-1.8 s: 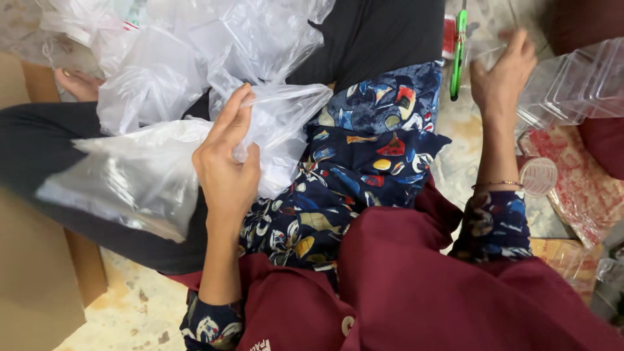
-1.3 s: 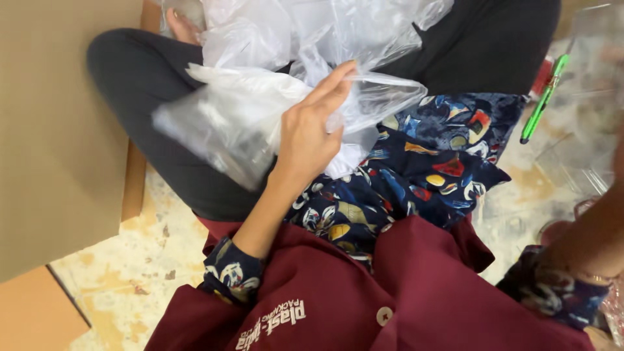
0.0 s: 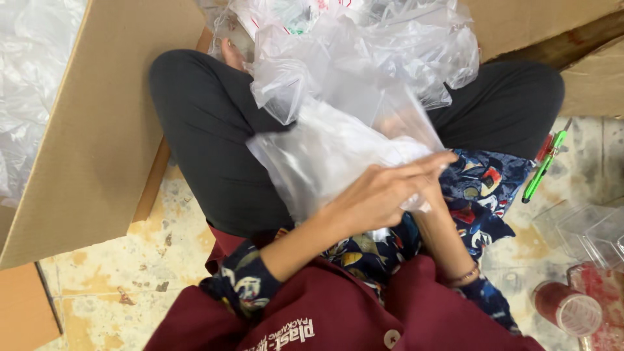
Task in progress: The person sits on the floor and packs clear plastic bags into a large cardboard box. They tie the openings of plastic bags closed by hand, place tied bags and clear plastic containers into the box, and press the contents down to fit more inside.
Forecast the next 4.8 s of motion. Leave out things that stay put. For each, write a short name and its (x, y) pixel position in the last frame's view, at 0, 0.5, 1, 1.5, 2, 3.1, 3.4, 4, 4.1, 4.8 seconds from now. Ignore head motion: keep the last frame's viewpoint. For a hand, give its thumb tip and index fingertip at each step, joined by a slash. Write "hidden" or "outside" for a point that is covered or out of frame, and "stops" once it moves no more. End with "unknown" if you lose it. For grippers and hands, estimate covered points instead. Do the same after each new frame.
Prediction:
bunch of clear plastic bags: (327, 161) (280, 149) (277, 144) (263, 145) (290, 161) (301, 160) (289, 156) (283, 153) (283, 151) (284, 160)
clear plastic container: (375, 98) (356, 73) (356, 73) (356, 73) hidden hidden hidden hidden hidden hidden
single clear plastic bag: (385, 107) (394, 82) (394, 82) (394, 82) hidden hidden hidden hidden hidden hidden
single clear plastic bag: hidden hidden hidden (391, 130) (387, 137) (402, 160) (389, 148) (389, 146) (389, 146) (386, 153)
left hand: (395, 193)/(442, 166) (367, 135)/(387, 97) (376, 153)/(380, 97) (352, 140)/(362, 128) (386, 162)/(383, 159) (398, 177)/(389, 167) (377, 160)/(373, 153) (380, 160)/(376, 154) (382, 160)/(376, 154) (372, 156)/(369, 153)
right hand: (395, 130)/(400, 111) (400, 135)/(415, 112) (403, 149)/(432, 121) (399, 152)/(436, 122) (399, 169)/(433, 130) (386, 178)/(415, 139) (384, 177)/(432, 120) (386, 171)/(425, 126) (386, 171)/(425, 132) outside

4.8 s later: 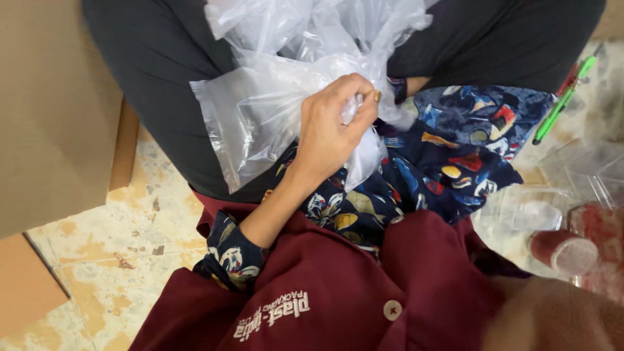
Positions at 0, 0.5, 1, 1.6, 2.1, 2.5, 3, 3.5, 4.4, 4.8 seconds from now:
bunch of clear plastic bags: (268, 112) (268, 105) (259, 93) (252, 100) (256, 92) (257, 91) (262, 109) (269, 102) (235, 88) (262, 99)
single clear plastic bag: (388, 98) (380, 83) (388, 82) (387, 79) (388, 80) (392, 79) (386, 78) (388, 86) (396, 87) (411, 100)
left hand: (371, 102)/(368, 98) (375, 106)/(372, 100) (374, 106)/(369, 98) (369, 101)/(365, 94) (372, 102)/(370, 94) (374, 103)/(374, 92) (377, 108)/(379, 97) (393, 117)/(382, 107) (340, 99)/(377, 75) (367, 106)/(402, 68)
right hand: outside (389, 123)/(437, 62) (399, 109)/(438, 68) (399, 107)/(452, 45) (400, 111)/(455, 44) (404, 106)/(453, 48) (398, 105)/(449, 53) (376, 115)/(424, 66) (454, 99)/(485, 56) (536, 201)/(577, 202)

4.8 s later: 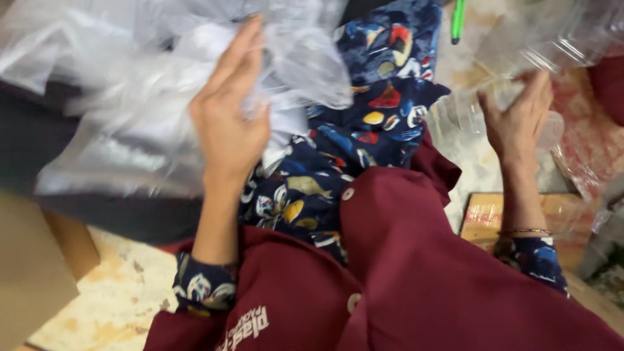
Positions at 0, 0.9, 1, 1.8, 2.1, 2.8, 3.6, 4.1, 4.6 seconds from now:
bunch of clear plastic bags: (141, 137) (175, 137) (179, 135) (229, 121) (143, 122) (137, 135) (171, 130) (111, 150) (157, 131)
clear plastic container: (468, 112) (339, 89) (333, 87) (289, 23) hidden hidden hidden hidden hidden
single clear plastic bag: (302, 63) (273, 52) (267, 53) (285, 32) outside hidden hidden hidden hidden
single clear plastic bag: hidden hidden hidden hidden hidden (246, 47) (258, 39) (261, 40) (248, 42)
left hand: (261, 90)/(265, 39) (293, 119)/(289, 54) (290, 116)/(292, 51) (329, 124)/(356, 92) (240, 62)/outside (234, 87)/(207, 20) (275, 78)/(259, 63) (214, 92)/(204, 88) (268, 86)/(266, 80)
right hand: (483, 99)/(518, 83) (341, 112)/outside (330, 106)/(326, 21) (344, 59)/(332, 47) outside (273, 62)/(274, 9) (269, 77)/(267, 25) (297, 65)/(312, 4) (284, 76)/(294, 10)

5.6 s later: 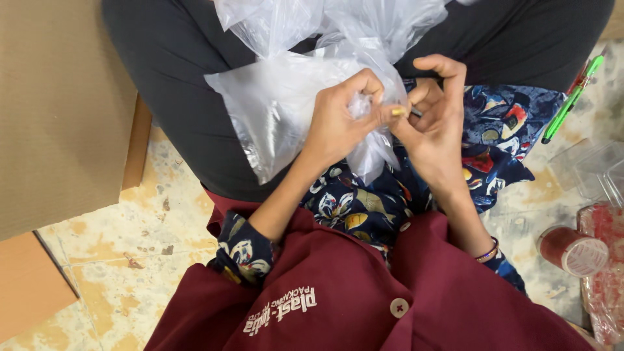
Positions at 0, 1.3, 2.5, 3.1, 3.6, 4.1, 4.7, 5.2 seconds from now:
bunch of clear plastic bags: (283, 102) (295, 97) (260, 92) (261, 83) (267, 92) (284, 97) (299, 104) (296, 102)
clear plastic container: hidden hidden (398, 102) outside hidden hidden hidden hidden
single clear plastic bag: (380, 83) (426, 104) (389, 81) (357, 1) hidden hidden hidden hidden
left hand: (394, 110)/(371, 103) (385, 122)/(418, 75) (373, 122)/(406, 66) (376, 80)/(395, 32) (374, 81)/(381, 58) (383, 95)/(375, 85) (393, 104)/(388, 96) (394, 102)/(386, 101)
right hand: (390, 114)/(424, 73) outside (405, 131)/(402, 89) outside (420, 89)/(453, 51) (421, 95)/(449, 58) (418, 110)/(456, 70) (396, 118)/(438, 79)

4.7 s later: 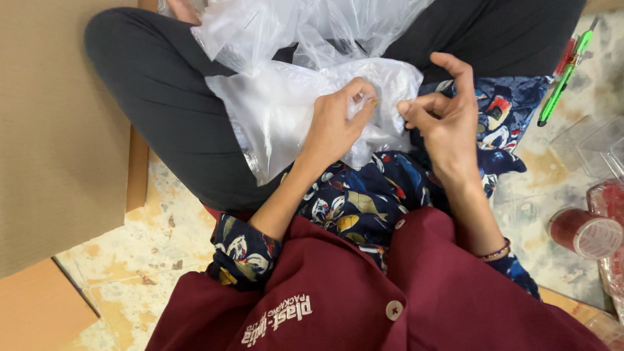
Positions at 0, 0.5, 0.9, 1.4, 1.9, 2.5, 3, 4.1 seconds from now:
single clear plastic bag: (392, 93) (388, 89) (384, 84) (380, 86) (385, 88) (385, 88) (386, 88) (377, 86)
left hand: (375, 103)/(369, 95) (376, 101)/(369, 100) (368, 110)/(375, 78) (376, 106)/(370, 101) (374, 102)/(371, 101) (361, 109)/(380, 96) (360, 108)/(372, 79) (376, 110)/(383, 95)
right hand: (401, 106)/(435, 61) (379, 116)/(416, 74) (386, 108)/(422, 71) (382, 121)/(414, 72) (394, 101)/(421, 67) (391, 103)/(432, 71) (387, 104)/(421, 63) (382, 108)/(420, 63)

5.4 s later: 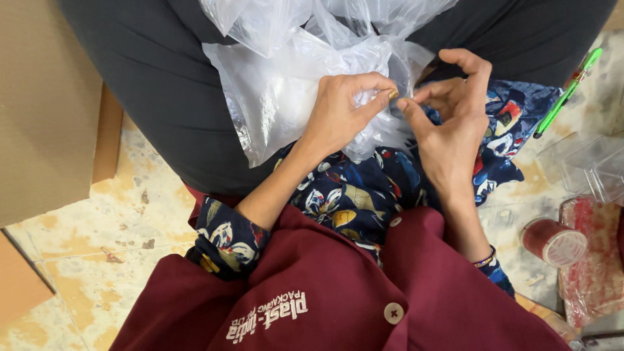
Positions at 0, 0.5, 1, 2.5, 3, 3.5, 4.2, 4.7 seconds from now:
bunch of clear plastic bags: (278, 96) (277, 95) (269, 95) (284, 83) (288, 78) (296, 73) (290, 85) (280, 101)
clear plastic container: hidden hidden hidden outside outside outside (443, 108) (406, 95)
single clear plastic bag: (400, 73) (400, 75) (399, 90) (429, 99) (430, 95) (432, 97) (385, 81) (383, 60)
left hand: (388, 93)/(391, 88) (393, 94)/(395, 91) (381, 87)/(375, 92) (373, 112)/(410, 78) (372, 115)/(406, 78) (375, 111)/(409, 76) (375, 115)/(410, 74) (384, 114)/(422, 70)
right hand: (401, 98)/(446, 62) (398, 103)/(444, 69) (407, 104)/(463, 63) outside (560, 95)/outside outside (452, 117)/(516, 27) (410, 124)/(414, 67)

